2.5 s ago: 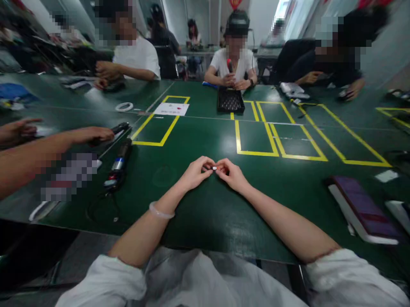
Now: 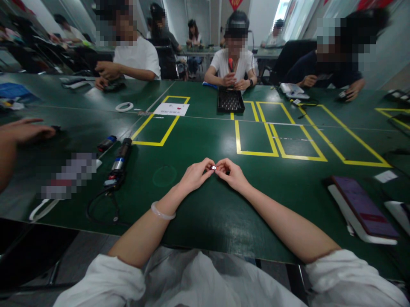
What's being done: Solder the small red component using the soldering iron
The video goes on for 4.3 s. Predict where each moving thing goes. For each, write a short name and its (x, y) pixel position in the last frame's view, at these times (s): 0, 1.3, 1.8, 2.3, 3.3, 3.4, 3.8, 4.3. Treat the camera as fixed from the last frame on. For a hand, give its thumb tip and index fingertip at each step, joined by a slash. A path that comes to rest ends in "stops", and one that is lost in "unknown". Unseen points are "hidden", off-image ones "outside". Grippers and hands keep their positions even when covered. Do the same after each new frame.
black and blue corded pen-shaped tool (soldering iron or electric screwdriver): (119, 163) (119, 163) (119, 163) (150, 161) (208, 156) stops
small red component: (214, 168) (215, 168) (215, 168) (215, 170) (220, 162) (220, 163) (217, 166) (214, 172)
left hand: (214, 171)/(215, 168) (213, 168)/(215, 166) (163, 167)/(160, 156) unknown
right hand: (216, 172)/(217, 168) (217, 172)/(217, 168) (217, 172)/(217, 169) (217, 174)/(217, 170) (223, 160)/(222, 165) (222, 160)/(222, 165) (218, 167)/(219, 168) (216, 176)/(213, 174)

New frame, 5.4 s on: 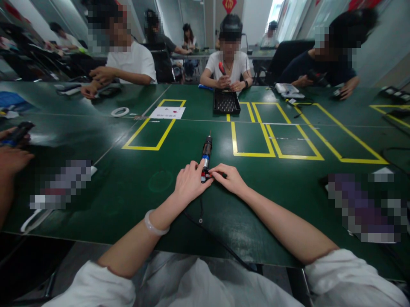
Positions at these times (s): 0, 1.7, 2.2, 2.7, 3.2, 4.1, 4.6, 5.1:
black and blue corded pen-shaped tool (soldering iron or electric screwdriver): (205, 160) (108, 165) (106, 170) stops
small red component: (208, 174) (101, 176) (201, 164) (209, 176) stops
left hand: (212, 178)/(206, 161) (113, 178)/(106, 177) (200, 166)/(204, 164) (211, 174)/(211, 168) (211, 175)/(209, 172) (210, 176)/(210, 173) (209, 175)/(210, 173) (209, 175)/(209, 177)

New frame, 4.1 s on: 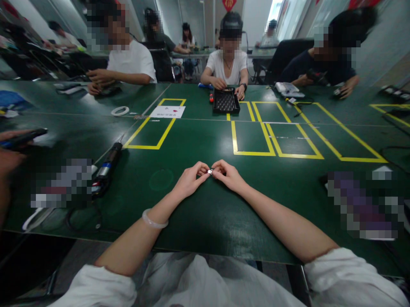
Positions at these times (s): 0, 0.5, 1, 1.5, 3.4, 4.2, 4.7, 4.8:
black and blue corded pen-shaped tool (soldering iron or electric screwdriver): (106, 169) (106, 169) (106, 169) (106, 169) (122, 166) (205, 157) stops
left hand: (210, 174)/(210, 171) (209, 173)/(210, 172) (209, 174)/(209, 175) (208, 175)/(208, 178) (130, 184)/(120, 176) (208, 177)/(201, 165) stops

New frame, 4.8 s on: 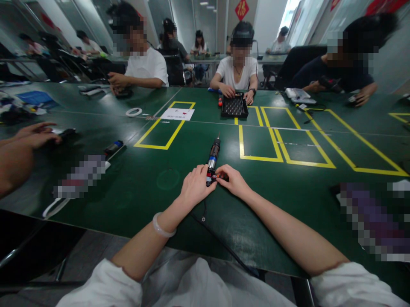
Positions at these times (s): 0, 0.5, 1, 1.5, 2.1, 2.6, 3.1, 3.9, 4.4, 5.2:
black and blue corded pen-shaped tool (soldering iron or electric screwdriver): (212, 161) (212, 161) (212, 162) (212, 161) (179, 165) (124, 167) (123, 162) (121, 168) stops
small red component: (215, 177) (213, 178) (212, 179) (210, 177) (170, 185) (117, 183) (125, 169) (216, 174) stops
left hand: (214, 182)/(209, 167) (215, 182)/(210, 165) (214, 181)/(210, 165) (215, 178)/(209, 162) (178, 183)/(173, 168) (125, 182)/(118, 172) (130, 172)/(126, 172) (215, 172)/(217, 173) (218, 178)/(216, 176) (216, 178)/(215, 175)

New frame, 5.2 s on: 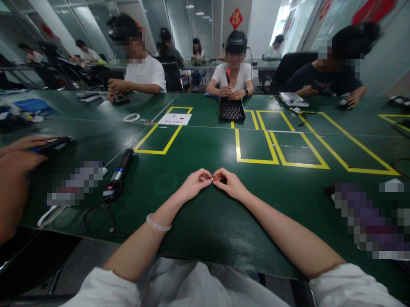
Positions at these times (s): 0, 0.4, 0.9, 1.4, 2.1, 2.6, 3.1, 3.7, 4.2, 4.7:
black and blue corded pen-shaped tool (soldering iron or electric screwdriver): (119, 175) (119, 175) (119, 175) (119, 175) (124, 172) (186, 165) (208, 164) stops
left hand: (213, 182)/(212, 179) (213, 184)/(213, 178) (213, 182)/(212, 179) (189, 174)/(190, 169) (129, 190)/(122, 180) (191, 185)/(183, 171) (212, 187)/(205, 173) (212, 186)/(206, 174) (212, 186)/(206, 173) (215, 181)/(205, 173)

